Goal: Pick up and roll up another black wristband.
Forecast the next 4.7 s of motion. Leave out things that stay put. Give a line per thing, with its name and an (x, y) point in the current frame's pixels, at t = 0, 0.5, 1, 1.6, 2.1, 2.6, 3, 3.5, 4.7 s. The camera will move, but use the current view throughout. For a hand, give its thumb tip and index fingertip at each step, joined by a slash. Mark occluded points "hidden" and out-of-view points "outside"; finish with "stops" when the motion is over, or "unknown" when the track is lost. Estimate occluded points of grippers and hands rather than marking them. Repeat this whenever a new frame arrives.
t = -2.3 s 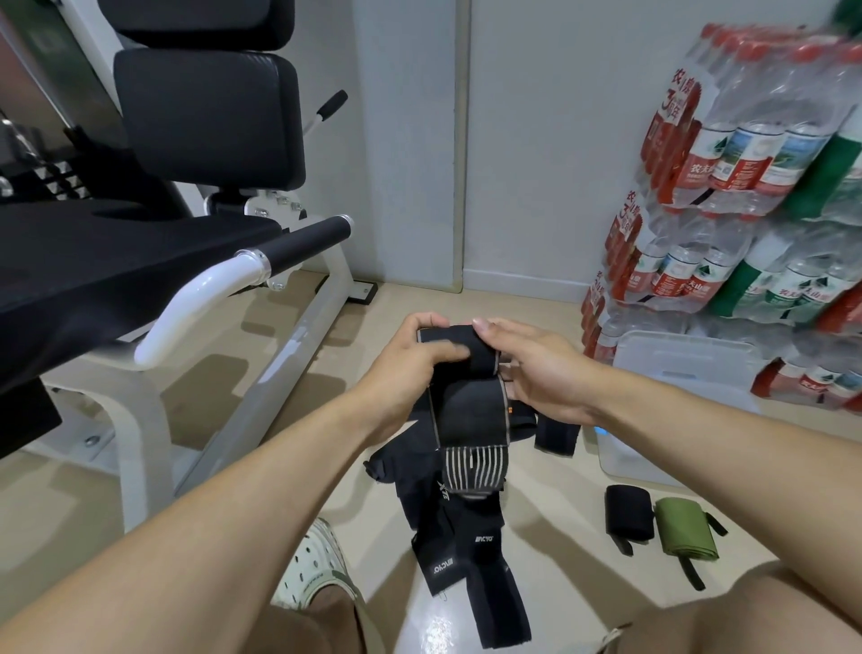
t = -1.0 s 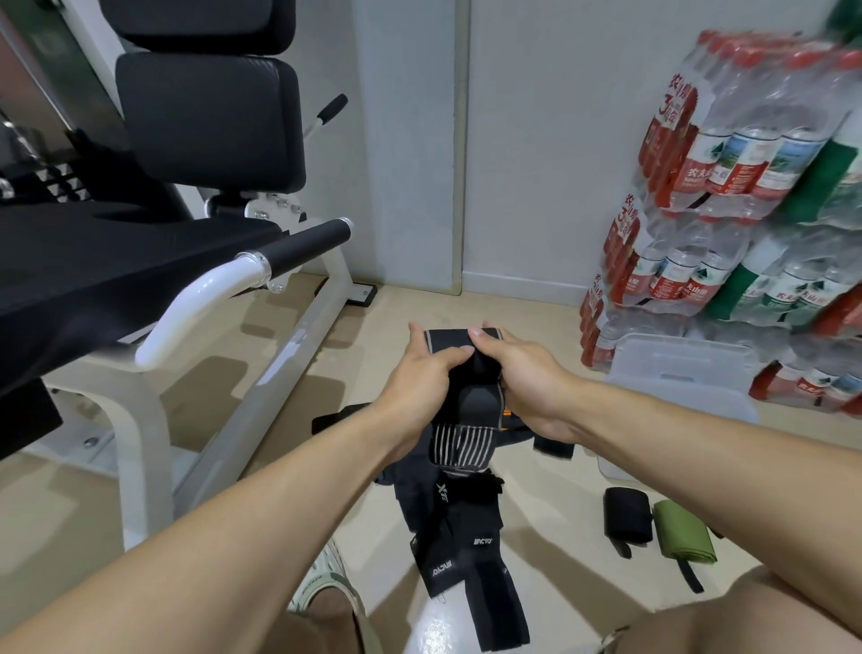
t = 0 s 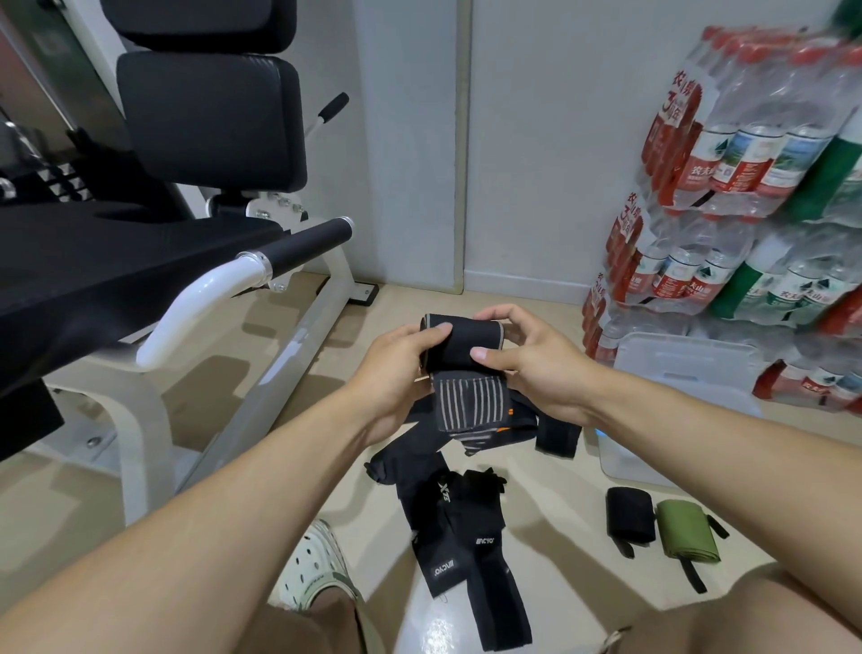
black wristband with grey stripes: (463, 359) (464, 359) (456, 351) (456, 351) (462, 366) (461, 358) (464, 355) (467, 357) (599, 394)
left hand: (448, 330)/(457, 336) (450, 331)/(460, 333) (455, 335)/(461, 341) (453, 342)/(455, 342) (454, 336)/(458, 344) (449, 333)/(454, 325) (459, 334)/(439, 321) (469, 348)/(462, 338) (604, 402)/(563, 413)
right hand: (471, 354)/(472, 325) (472, 335)/(465, 324) (467, 358)/(466, 320) (467, 347)/(465, 324) (452, 367)/(451, 335) (455, 328)/(448, 327) (453, 357)/(461, 343) (461, 382)/(468, 336) (592, 390)/(586, 383)

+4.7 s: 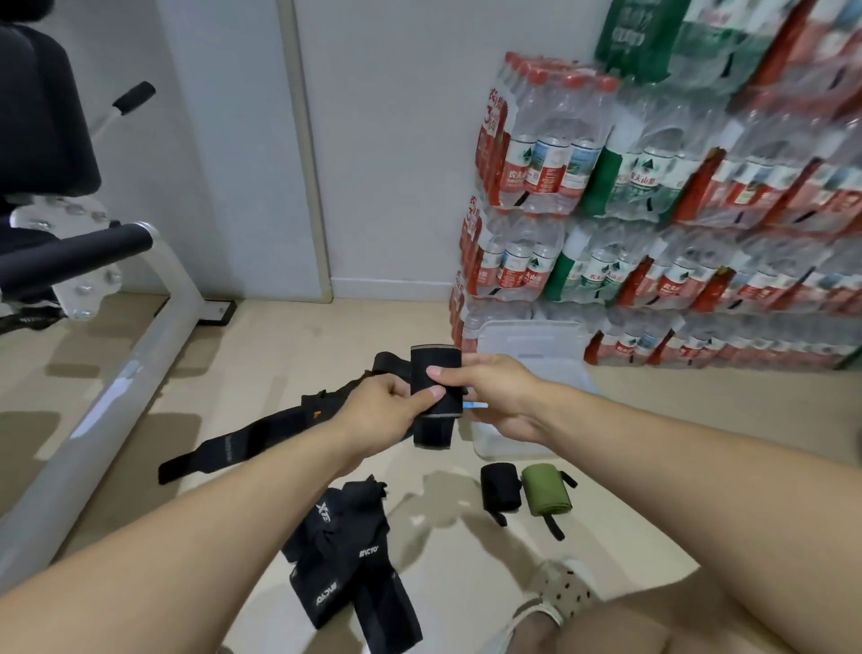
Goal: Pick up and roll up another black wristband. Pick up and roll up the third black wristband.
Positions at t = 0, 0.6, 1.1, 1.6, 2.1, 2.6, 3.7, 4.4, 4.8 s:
black wristband with grey stripes: (436, 380) (554, 439) (588, 477) (578, 492) stops
black wristband with small white logo: (381, 587) (381, 587) (381, 587) (381, 587) (381, 587) (381, 587) (405, 612) (416, 642) (397, 571)
black wristband with small white logo: (323, 587) (323, 587) (323, 587) (323, 587) (323, 587) (323, 587) (353, 582) (378, 604) (380, 594)
left hand: (442, 387)/(407, 405) (501, 453)/(482, 418) (521, 468)/(508, 443) (505, 466)/(489, 443) (453, 443)/(438, 421) (346, 461)/(334, 432) (294, 471)/(285, 456) (312, 474)/(304, 456) (309, 476)/(305, 452)
right hand: (430, 378)/(427, 373) (540, 431)/(563, 428) (576, 473)/(596, 472) (580, 486)/(585, 486) (596, 458)/(595, 449) (389, 484)/(387, 469) (377, 581)/(371, 579) (403, 598)/(402, 593) (388, 537)/(383, 531)

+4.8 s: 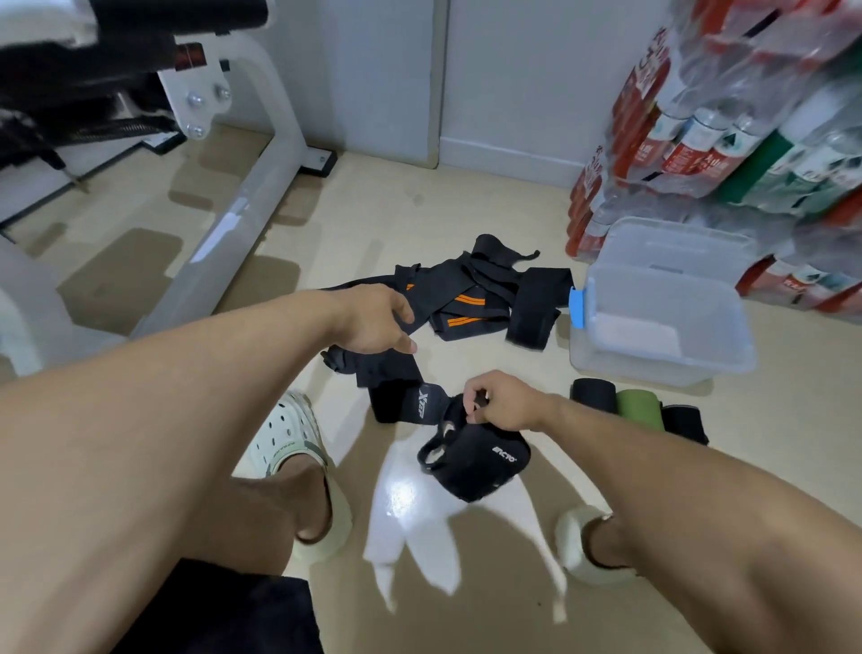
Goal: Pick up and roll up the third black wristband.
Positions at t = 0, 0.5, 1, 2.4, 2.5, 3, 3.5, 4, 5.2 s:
black wristband with small white logo: (485, 458) (514, 285) (478, 279) (507, 266) (513, 272) (473, 271) (470, 244) (491, 199) (409, 272)
black wristband with small white logo: (461, 472) (485, 349) (553, 352) (556, 383) stops
black Xtep wristband: (415, 402) (415, 402) (415, 402) (415, 402) (415, 402) (415, 402) (415, 402) (419, 363) (468, 408)
left hand: (415, 347)/(410, 321) (461, 270)/(452, 279) (472, 173)/(461, 210) (497, 270)/(477, 273) (497, 252)/(480, 260) (436, 200)/(421, 195) (434, 194)/(425, 163) (439, 171)/(452, 137) (316, 188)/(276, 146)
right hand: (476, 423)/(474, 417) (523, 226)/(544, 206) (568, 255)/(574, 198) (516, 217)/(505, 212) (525, 199)/(514, 215) (479, 293)/(466, 277) (476, 347)/(472, 316) (459, 332)/(470, 288) (552, 341)/(535, 346)

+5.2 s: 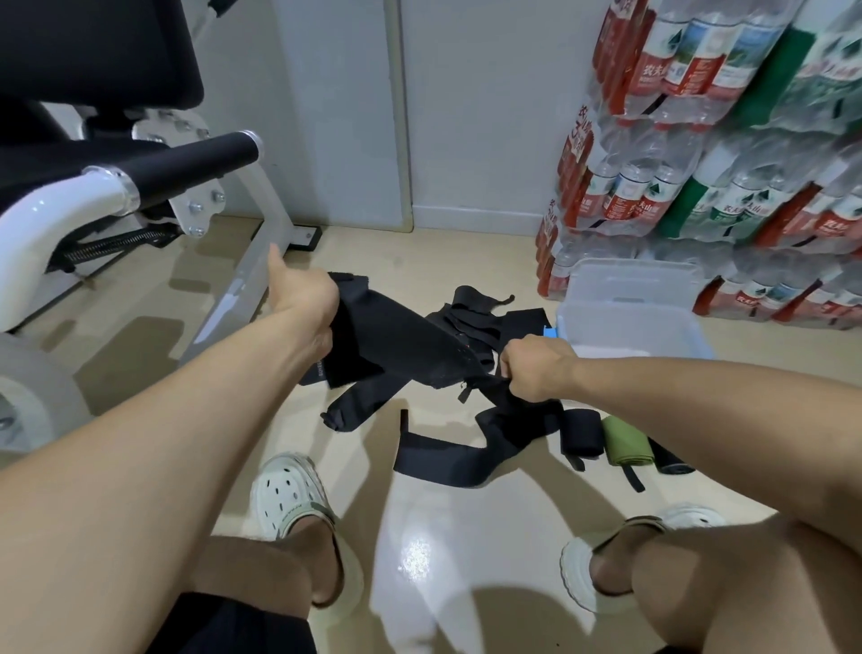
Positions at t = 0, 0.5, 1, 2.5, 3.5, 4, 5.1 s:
black wristband with small white logo: (391, 337) (391, 365) (429, 390) (412, 390) (419, 372) (413, 350) (417, 339)
black Xtep wristband: (465, 452) (464, 447) (478, 404) (515, 366) (516, 367) (531, 394) (449, 517)
left hand: (306, 278)/(270, 246) (326, 314)/(304, 269) (447, 368)/(415, 275) (449, 348)/(451, 293) (444, 335)/(452, 281) (411, 299)/(402, 250) (360, 226)/(319, 213)
right hand: (526, 381)/(513, 386) (504, 377)/(501, 376) (468, 315)/(457, 322) (469, 317)/(478, 330) (478, 327)/(496, 339) (502, 358)/(519, 366) (451, 395)/(435, 393)

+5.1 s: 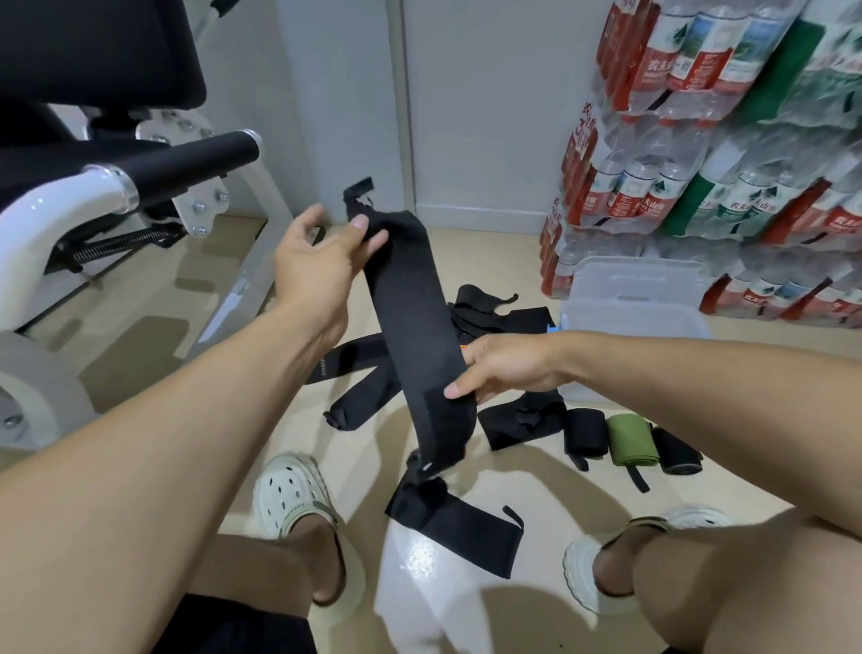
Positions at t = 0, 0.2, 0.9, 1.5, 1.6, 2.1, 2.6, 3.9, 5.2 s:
black wristband with small white logo: (418, 337) (417, 351) (493, 396) (475, 393) (476, 386) (478, 357) (478, 351) (448, 312) (447, 347)
left hand: (360, 223)/(319, 211) (334, 247)/(285, 231) (459, 381)/(438, 300) (436, 377)/(426, 323) (430, 376)/(418, 326) (457, 362)/(426, 281) (466, 350)/(462, 291) (476, 317)/(427, 245) (433, 307)/(383, 227)
right hand: (452, 393)/(436, 392) (453, 380)/(440, 384) (481, 390)/(470, 386) (524, 415)/(515, 409) (519, 393)/(511, 390) (478, 353)/(468, 328) (482, 347)/(488, 321) (465, 274)/(461, 267) (446, 321)/(436, 308)

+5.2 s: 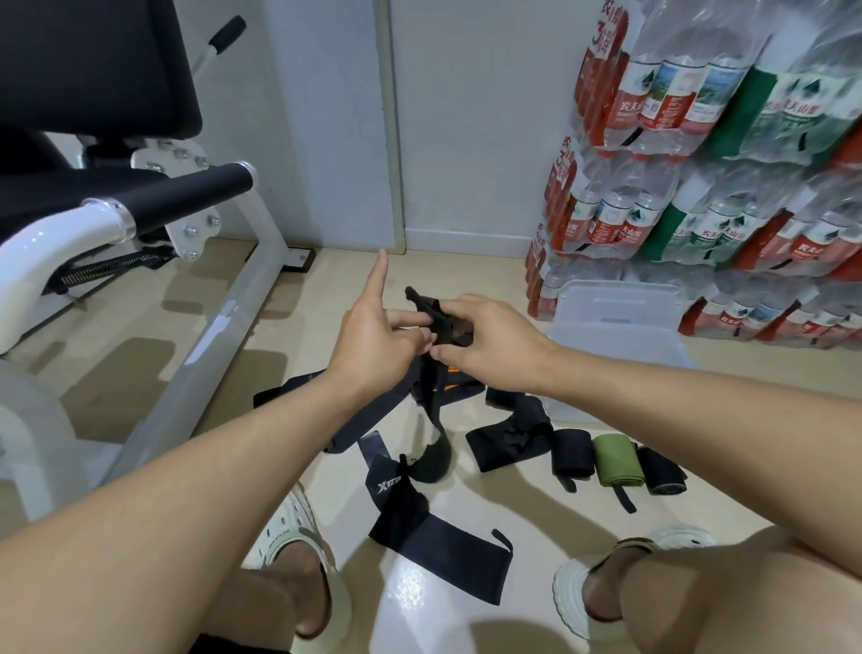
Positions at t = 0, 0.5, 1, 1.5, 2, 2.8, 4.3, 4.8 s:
black wristband with small white logo: (434, 371) (437, 368) (440, 379) (436, 399) (441, 395) (398, 360) (403, 299) (422, 336)
black wristband with small white logo: (510, 438) (510, 438) (510, 438) (510, 438) (501, 421) (462, 345) (444, 364) (463, 375)
left hand: (420, 331)/(372, 254) (444, 326)/(423, 325) (437, 349)/(426, 348) (439, 361)/(427, 354) (446, 368)/(427, 344) (370, 314)/(372, 310) (379, 286)/(375, 267) (423, 286)/(400, 280)
right hand: (433, 345)/(424, 332) (439, 330)/(444, 310) (450, 323)/(448, 328) (531, 403)/(527, 403) (535, 458)/(535, 432) (470, 292)/(478, 287) (443, 292)/(445, 294) (452, 288)/(441, 295)

